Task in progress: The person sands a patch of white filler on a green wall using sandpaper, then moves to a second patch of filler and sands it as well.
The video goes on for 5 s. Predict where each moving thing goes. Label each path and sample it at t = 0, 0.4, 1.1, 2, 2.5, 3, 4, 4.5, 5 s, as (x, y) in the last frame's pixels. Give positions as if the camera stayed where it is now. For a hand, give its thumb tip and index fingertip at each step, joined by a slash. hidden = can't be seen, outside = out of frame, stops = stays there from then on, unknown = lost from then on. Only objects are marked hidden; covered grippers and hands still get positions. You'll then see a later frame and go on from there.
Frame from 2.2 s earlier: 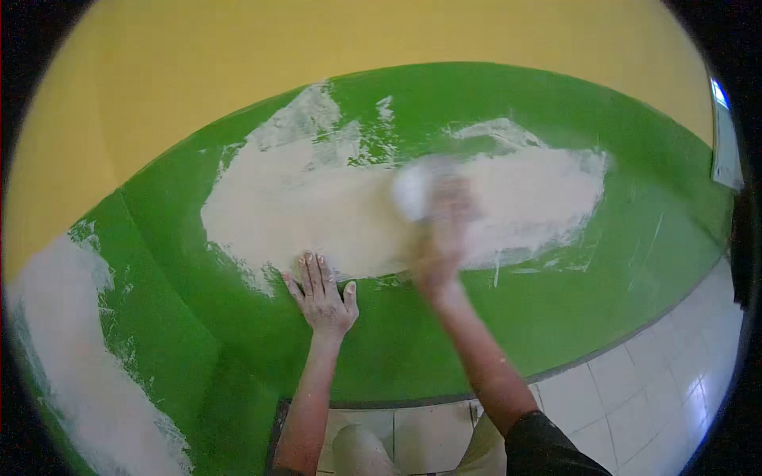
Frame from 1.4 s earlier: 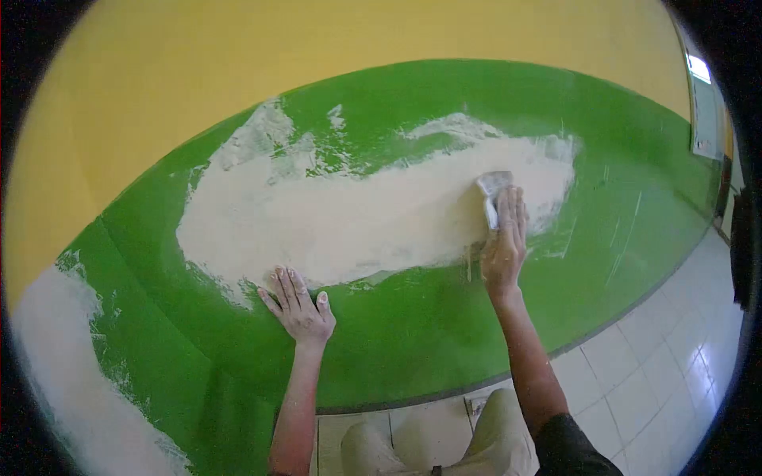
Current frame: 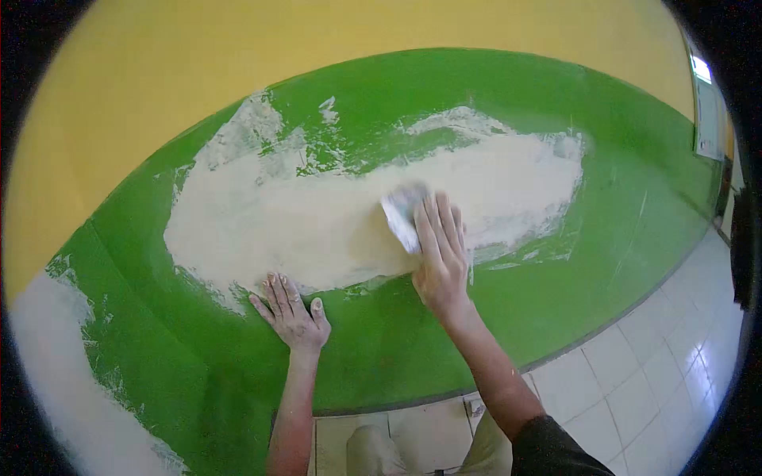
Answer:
reddish-brown sandpaper sheet with pale backing: (410, 214) (473, 380) (501, 385) (549, 273) (254, 214) (207, 196) (244, 159) (214, 185) (171, 244)
left hand: (313, 298)/(281, 273) (368, 246)/(329, 215) (407, 209)/(393, 167) (228, 267)/(195, 249) (226, 295)/(200, 274) unknown
right hand: (426, 245)/(422, 214) (473, 391)/(471, 381) (496, 394)/(501, 372) (538, 271)/(550, 244) (279, 237)/(256, 206) (236, 223)/(207, 203) (255, 190)/(226, 158) (224, 217)/(200, 190) (190, 249)/(165, 229)

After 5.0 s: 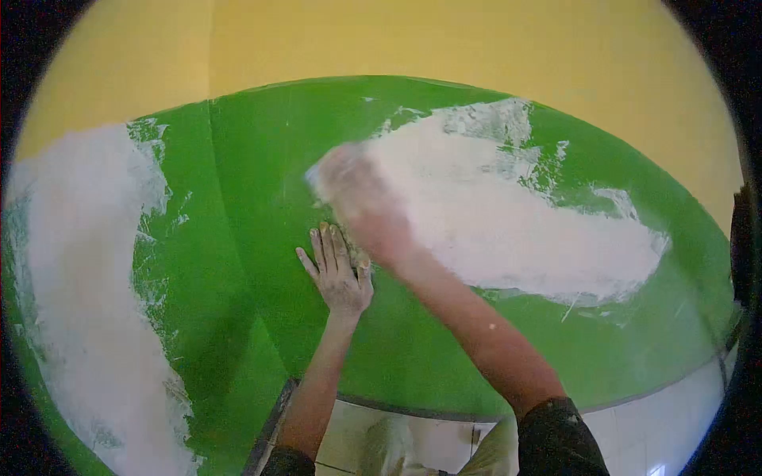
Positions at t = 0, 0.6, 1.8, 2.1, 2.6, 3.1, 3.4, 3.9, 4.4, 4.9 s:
reddish-brown sandpaper sheet with pale backing: (341, 175) (354, 165) (598, 300) (476, 282) (496, 288) (642, 340) (571, 384) (543, 417) (590, 366) (586, 223)
left hand: (364, 257)/(330, 227) (361, 263)/(321, 233) (423, 222)/(395, 183) (452, 230)/(433, 187) (470, 241)/(451, 199) (596, 258)/(608, 224) (639, 295)/(656, 271) (607, 259)/(623, 223) (589, 263)/(604, 229) (515, 238)/(516, 195)
right hand: (360, 191)/(343, 157) (361, 190)/(345, 161) (577, 303)/(590, 284) (482, 301)/(485, 278) (496, 305)/(499, 279) (639, 337)/(645, 327) (576, 385)/(573, 385) (550, 412)/(548, 417) (598, 366)/(592, 363) (594, 242)/(606, 212)

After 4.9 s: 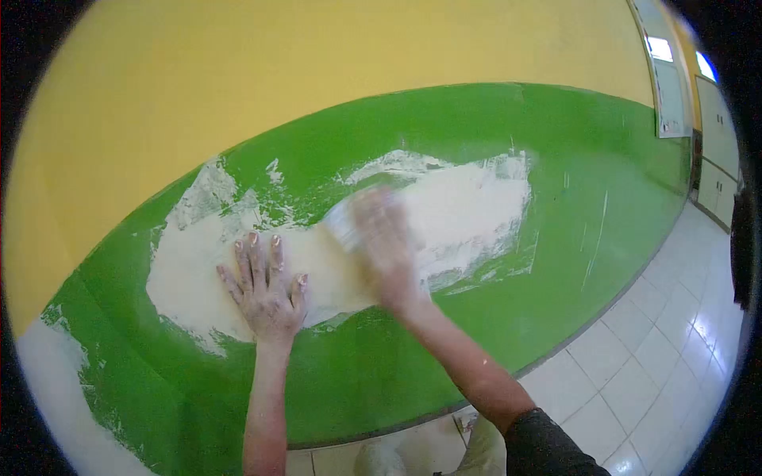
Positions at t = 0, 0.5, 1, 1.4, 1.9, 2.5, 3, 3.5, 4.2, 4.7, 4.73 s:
reddish-brown sandpaper sheet with pale backing: (361, 218) (407, 198) (483, 170) (479, 173) (465, 185) (528, 207) (496, 386) (527, 331) (517, 131) (520, 162) (511, 205)
left hand: (300, 273)/(273, 237) (278, 286)/(250, 254) (278, 287)/(251, 256) unknown
right hand: (389, 228)/(380, 190) (418, 210)/(402, 182) (469, 189)/(460, 161) (466, 190)/(454, 163) (448, 205)/(441, 176) (522, 224)/(528, 198) (504, 377)/(501, 385) (532, 328)/(529, 322) (512, 158)/(518, 128) (508, 203)/(514, 174) (502, 225)/(507, 198)

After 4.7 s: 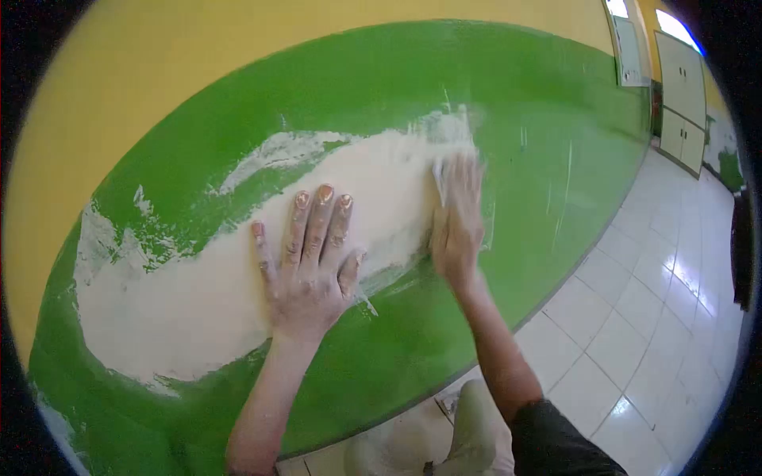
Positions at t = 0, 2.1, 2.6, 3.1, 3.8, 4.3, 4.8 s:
reddish-brown sandpaper sheet with pale backing: (454, 176) (445, 415) (443, 412) (435, 389) (445, 391) (454, 382) (454, 388)
right hand: (446, 203)/(448, 168) (490, 397)/(489, 392) (458, 415)/(459, 414) (455, 406)/(455, 406) (455, 387)/(452, 374) (449, 380)/(447, 371) (456, 380)/(454, 378)

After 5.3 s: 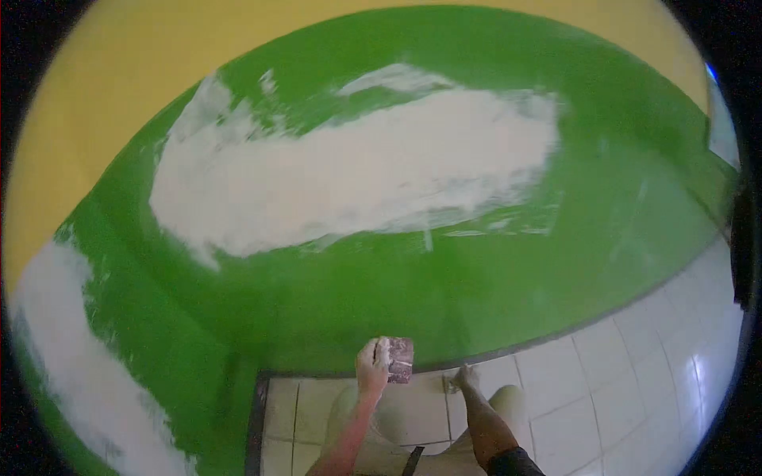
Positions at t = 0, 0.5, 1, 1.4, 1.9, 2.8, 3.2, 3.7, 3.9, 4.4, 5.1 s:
reddish-brown sandpaper sheet with pale backing: (396, 359) (377, 371) (389, 383) (378, 444) (388, 475) (277, 455) (307, 428) (246, 426) (240, 426) (171, 350) (98, 273)
small crumpled sandpaper scrap: (452, 383) (443, 390) (391, 344) (369, 413) (349, 442) (368, 404) hidden hidden hidden (358, 437) (358, 437)
left hand: (380, 341)/(382, 349) (357, 361)/(364, 355) (350, 379)/(350, 383) (352, 449)/(351, 445) outside (290, 458)/(264, 461) (294, 434)/(283, 430) (249, 453)/(254, 444) (254, 462)/(257, 455) (176, 463)/(146, 447) (97, 364)/(66, 330)
right hand: (449, 376)/(460, 368) (438, 389)/(438, 385) (380, 350)/(370, 345) (376, 431)/(349, 421) (363, 461)/(331, 449) (369, 411)/(359, 395) (338, 428)/(321, 430) (294, 441)/(254, 411) (271, 460)/(246, 432) (175, 365)/(157, 340) (100, 305)/(90, 252)

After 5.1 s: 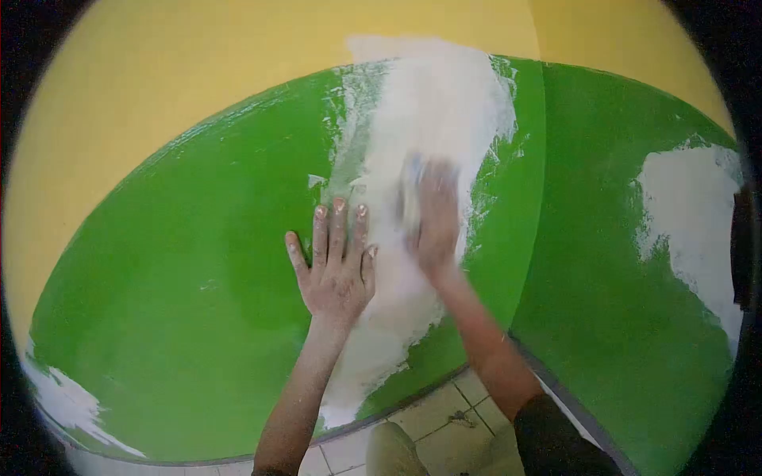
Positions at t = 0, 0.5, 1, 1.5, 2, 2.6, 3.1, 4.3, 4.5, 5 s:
reddish-brown sandpaper sheet with pale backing: (423, 193) (417, 145) (410, 172) (416, 190) (414, 157) (418, 58) (383, 78) (359, 217) (352, 98) (360, 189)
left hand: (367, 248)/(358, 210) (312, 276)/(304, 241) (314, 273)/(308, 241) (321, 270)/(312, 237) (322, 269)/(304, 236) (322, 270)/(303, 236) (322, 268)/(307, 235) (326, 271)/(305, 238) stops
right hand: (406, 214)/(425, 173) (408, 184)/(420, 145) (407, 192)/(408, 154) (404, 213)/(409, 172) (404, 178)/(415, 137) (397, 108)/(415, 61) (361, 132)/(372, 77) (343, 238)/(341, 194) (332, 148)/(341, 94) (348, 212)/(350, 163)

